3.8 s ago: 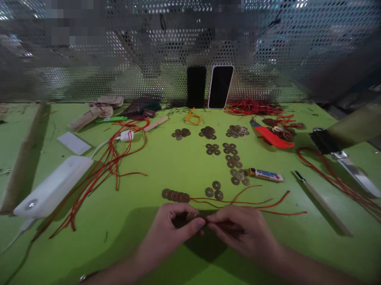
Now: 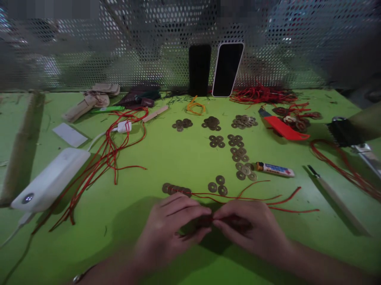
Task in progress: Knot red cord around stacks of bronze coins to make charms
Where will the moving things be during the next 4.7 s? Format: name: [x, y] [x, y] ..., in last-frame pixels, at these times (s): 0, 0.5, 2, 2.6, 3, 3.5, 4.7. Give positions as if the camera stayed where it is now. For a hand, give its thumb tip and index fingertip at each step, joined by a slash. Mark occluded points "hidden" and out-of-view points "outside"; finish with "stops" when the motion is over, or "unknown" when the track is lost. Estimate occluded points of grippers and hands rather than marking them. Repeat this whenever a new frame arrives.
red cord with bronze coin charm: [205, 219] [193, 221] [171, 214] [166, 217] [167, 217] [170, 216] [254, 218]
bronze coin: [213, 187] [213, 187] [213, 187] [212, 186] [210, 187] [211, 192] [300, 186]
left hand: [213, 227]/[214, 214] [199, 228]/[206, 218] [168, 221]/[177, 206] [155, 216]/[161, 212] [156, 221]/[163, 216] [161, 216]/[169, 215] [244, 209]/[250, 208]
right hand: [216, 222]/[215, 224] [238, 224]/[230, 225] [298, 228]/[276, 205] [219, 185]/[215, 183] [217, 185]/[215, 185] [215, 195]/[215, 192] [294, 186]/[290, 171]

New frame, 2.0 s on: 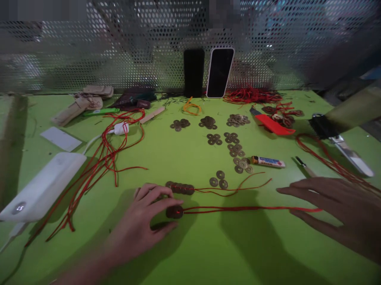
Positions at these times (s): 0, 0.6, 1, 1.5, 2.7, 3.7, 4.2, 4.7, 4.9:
red cord with bronze coin charm: [176, 211] [173, 213] [174, 212] [176, 212] [254, 206] [250, 205] [218, 203] [182, 210] [180, 208]
bronze coin: [214, 182] [213, 182] [212, 182] [214, 185] [294, 173] [309, 171] [286, 180] [276, 183] [275, 186]
left hand: [173, 219]/[182, 203] [162, 213]/[168, 207] [163, 218]/[171, 212] [167, 213]/[176, 211] [245, 198]/[250, 198] [247, 191]/[246, 191] [215, 185]/[215, 178] [237, 195]/[239, 192] [235, 194]/[234, 193]
right hand: [292, 211]/[272, 193] [219, 180]/[215, 178] [218, 180]/[216, 181] [217, 188]/[217, 185] [287, 173]/[283, 161] [300, 172]/[295, 165] [283, 187]/[271, 173] [274, 191]/[262, 175] [273, 194]/[261, 178]

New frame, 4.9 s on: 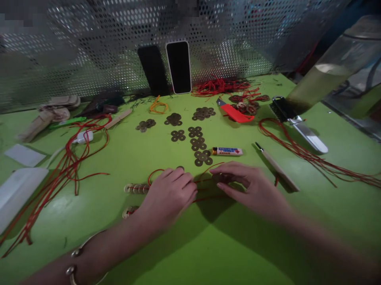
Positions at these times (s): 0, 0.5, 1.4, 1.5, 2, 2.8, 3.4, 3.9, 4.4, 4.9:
bronze coin: [216, 178] [210, 183] [210, 185] [209, 186] [212, 187] [209, 189] [209, 188] [207, 193] [212, 198] [191, 200]
left hand: [192, 190]/[192, 189] [194, 192]/[197, 194] [196, 192]/[198, 198] [198, 193]/[199, 198] [200, 193]/[204, 195] [206, 196]/[211, 200] [201, 197]/[203, 197] [203, 200]/[208, 200] [208, 201]/[214, 192] [192, 203]/[193, 196]
right hand: [219, 186]/[208, 172] [228, 192]/[204, 181] [223, 191]/[203, 185] [222, 192]/[202, 187] [215, 190]/[206, 182] [220, 194]/[205, 188] [219, 193]/[206, 188] [218, 196]/[204, 192] [215, 200]/[205, 181] [234, 184]/[224, 169]

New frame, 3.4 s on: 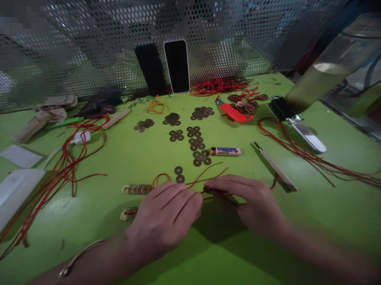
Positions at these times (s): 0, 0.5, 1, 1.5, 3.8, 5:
red cord with bronze coin charm: [129, 214] [129, 214] [129, 214] [122, 218] [134, 218] [122, 220]
bronze coin: [208, 188] [206, 193] [210, 198] [189, 201] [137, 213] [135, 215]
left hand: [199, 198]/[201, 198] [202, 200]/[206, 201] [207, 202]/[212, 193] [190, 204]/[192, 197] [139, 216]/[141, 208] [134, 220]/[137, 209]
right hand: [218, 193]/[205, 189] [217, 197]/[203, 193] [213, 201]/[203, 182] [233, 184]/[222, 169] [249, 187]/[262, 183] [148, 205]/[147, 213]

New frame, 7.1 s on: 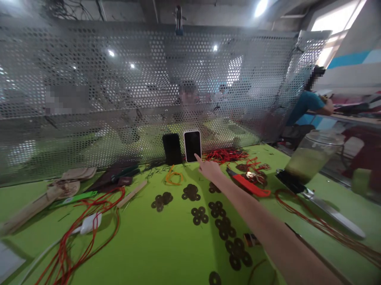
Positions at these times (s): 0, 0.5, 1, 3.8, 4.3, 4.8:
right hand: [196, 167]/[196, 161] [196, 166]/[198, 162] [182, 274]/[177, 274] unknown

